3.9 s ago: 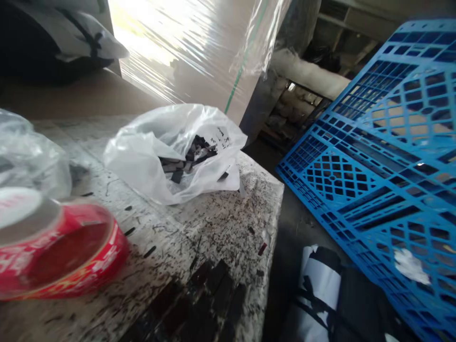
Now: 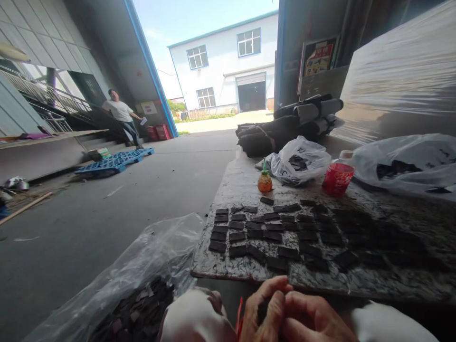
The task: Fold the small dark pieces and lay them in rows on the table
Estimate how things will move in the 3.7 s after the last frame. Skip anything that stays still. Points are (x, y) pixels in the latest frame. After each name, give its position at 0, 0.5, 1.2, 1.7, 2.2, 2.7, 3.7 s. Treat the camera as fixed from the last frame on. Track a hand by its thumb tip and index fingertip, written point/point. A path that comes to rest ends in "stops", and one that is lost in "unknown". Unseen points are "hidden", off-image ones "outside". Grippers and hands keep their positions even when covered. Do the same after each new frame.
bunch of small dark pieces: hidden (226, 260) hidden hidden (231, 221) (241, 233) (229, 227)

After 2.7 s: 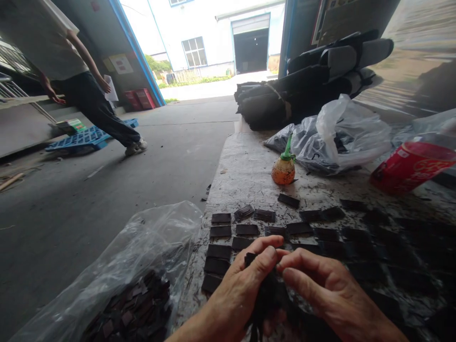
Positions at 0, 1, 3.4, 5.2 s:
bunch of small dark pieces: (262, 290) (235, 262) hidden (286, 260)
left hand: (274, 247)/(279, 241) (250, 252)/(258, 256) unknown
right hand: (283, 275)/(279, 288) (294, 232)/(300, 236) (292, 249)/(277, 236) (302, 259)/(298, 260)

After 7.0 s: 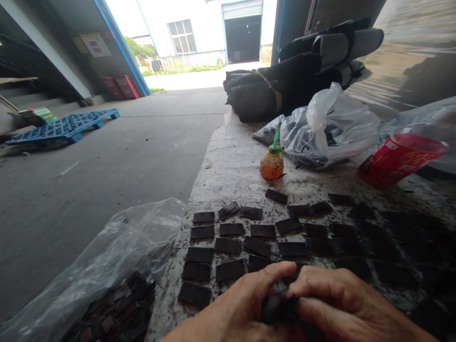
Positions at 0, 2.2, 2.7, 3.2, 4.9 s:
bunch of small dark pieces: (274, 304) hidden hidden hidden (223, 246)

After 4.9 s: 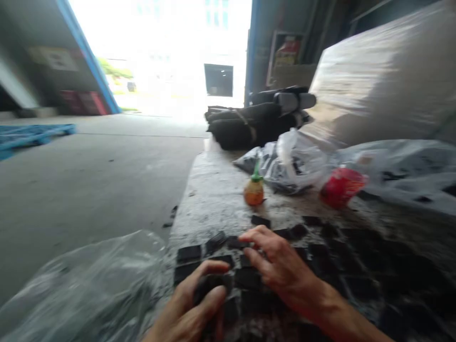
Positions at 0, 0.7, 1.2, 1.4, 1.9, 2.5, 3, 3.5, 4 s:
bunch of small dark pieces: (210, 287) (201, 291) (179, 289) (175, 304) hidden hidden hidden hidden hidden
small dark rectangular piece: hidden hidden (218, 266) (220, 249) (210, 249) stops
left hand: (226, 288)/(230, 274) (216, 307)/(232, 268) (190, 290)/(201, 282) (179, 292)/(183, 304) (193, 291)/(209, 252) (193, 291)/(209, 252) (190, 290)/(207, 253) (189, 291)/(207, 252) (185, 290)/(206, 254)
right hand: (241, 253)/(230, 247) (219, 281)/(217, 285) (225, 256)/(227, 260) (222, 243)/(224, 249) (214, 241)/(215, 248) (218, 239)/(218, 245) (213, 227)/(219, 234) (217, 238)/(225, 242) (225, 230)/(213, 230)

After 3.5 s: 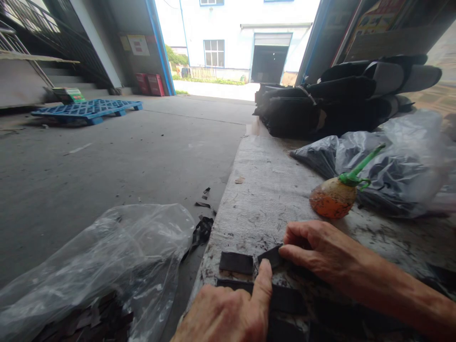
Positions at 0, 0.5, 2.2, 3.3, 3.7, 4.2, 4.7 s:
small dark rectangular piece: hidden hidden outside (392, 280) (402, 278) (387, 279) (386, 279)
left hand: (241, 310)/(265, 263) (239, 313)/(265, 265) outside (363, 323)/(375, 294) unknown
right hand: (283, 249)/(298, 261) (306, 246)/(281, 238) outside (418, 278)/(416, 290) (437, 268)/(423, 269) (414, 276)/(413, 286) (413, 274)/(416, 286)

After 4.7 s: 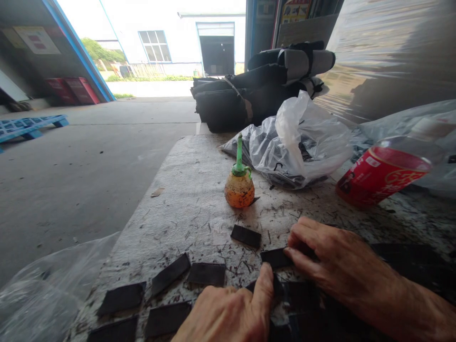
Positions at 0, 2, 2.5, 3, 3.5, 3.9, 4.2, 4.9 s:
right hand: (295, 246)/(296, 255) (286, 323)/(252, 305) (272, 293)/(230, 279) outside outside outside outside outside

